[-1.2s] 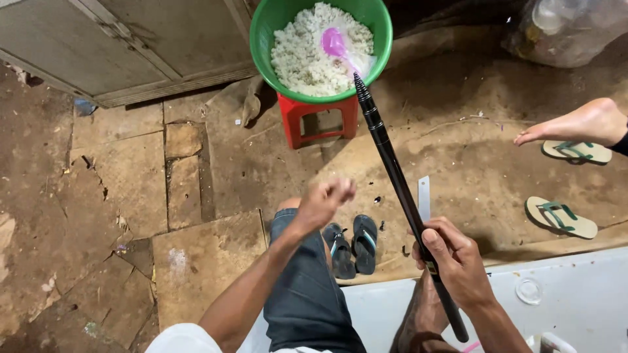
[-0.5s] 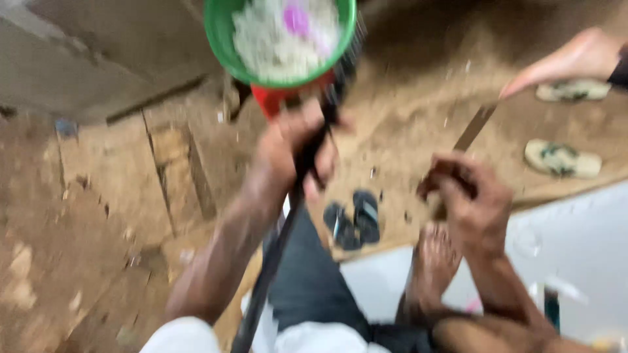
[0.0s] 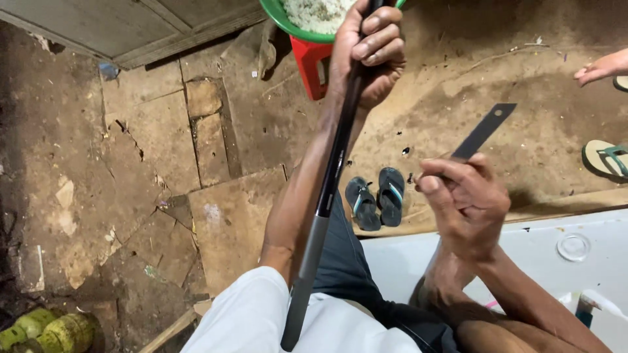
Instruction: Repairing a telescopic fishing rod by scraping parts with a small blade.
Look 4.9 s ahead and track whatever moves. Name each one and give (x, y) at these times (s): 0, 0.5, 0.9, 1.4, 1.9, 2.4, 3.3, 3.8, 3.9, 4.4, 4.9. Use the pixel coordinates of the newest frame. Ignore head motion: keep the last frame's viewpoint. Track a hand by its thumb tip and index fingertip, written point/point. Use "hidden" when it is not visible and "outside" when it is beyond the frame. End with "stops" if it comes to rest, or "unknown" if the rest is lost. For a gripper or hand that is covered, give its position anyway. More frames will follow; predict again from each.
black telescopic fishing rod: (343, 137) (361, 142) (364, 147) (377, 158) (420, 191) (430, 201) (410, 204) (431, 193) (436, 193) (445, 189) (438, 192)
gray metal utility blade: (474, 142) (434, 170) (494, 131) (491, 136) (507, 133) (522, 130) (509, 165) (502, 184) (500, 191) (473, 196) (460, 195)
left hand: outside/(369, 12) (399, 8)/(407, 19) (404, 47)/(429, 45) (398, 77)/(425, 81) (447, 123)/(467, 154) (406, 105)/(408, 102) (422, 183)/(437, 185) (436, 174)/(463, 183) (439, 173)/(467, 182) (443, 174)/(459, 184) (439, 173)/(456, 183)
right hand: (430, 177)/(431, 164) (398, 181)/(391, 171) (448, 162)/(444, 145) (490, 157)/(524, 119) (489, 134)/(486, 129) (497, 133)/(475, 152) (484, 138)/(476, 155) (511, 184)/(504, 183) (503, 194)/(498, 192) (475, 195)/(464, 190) (460, 192)/(453, 191)

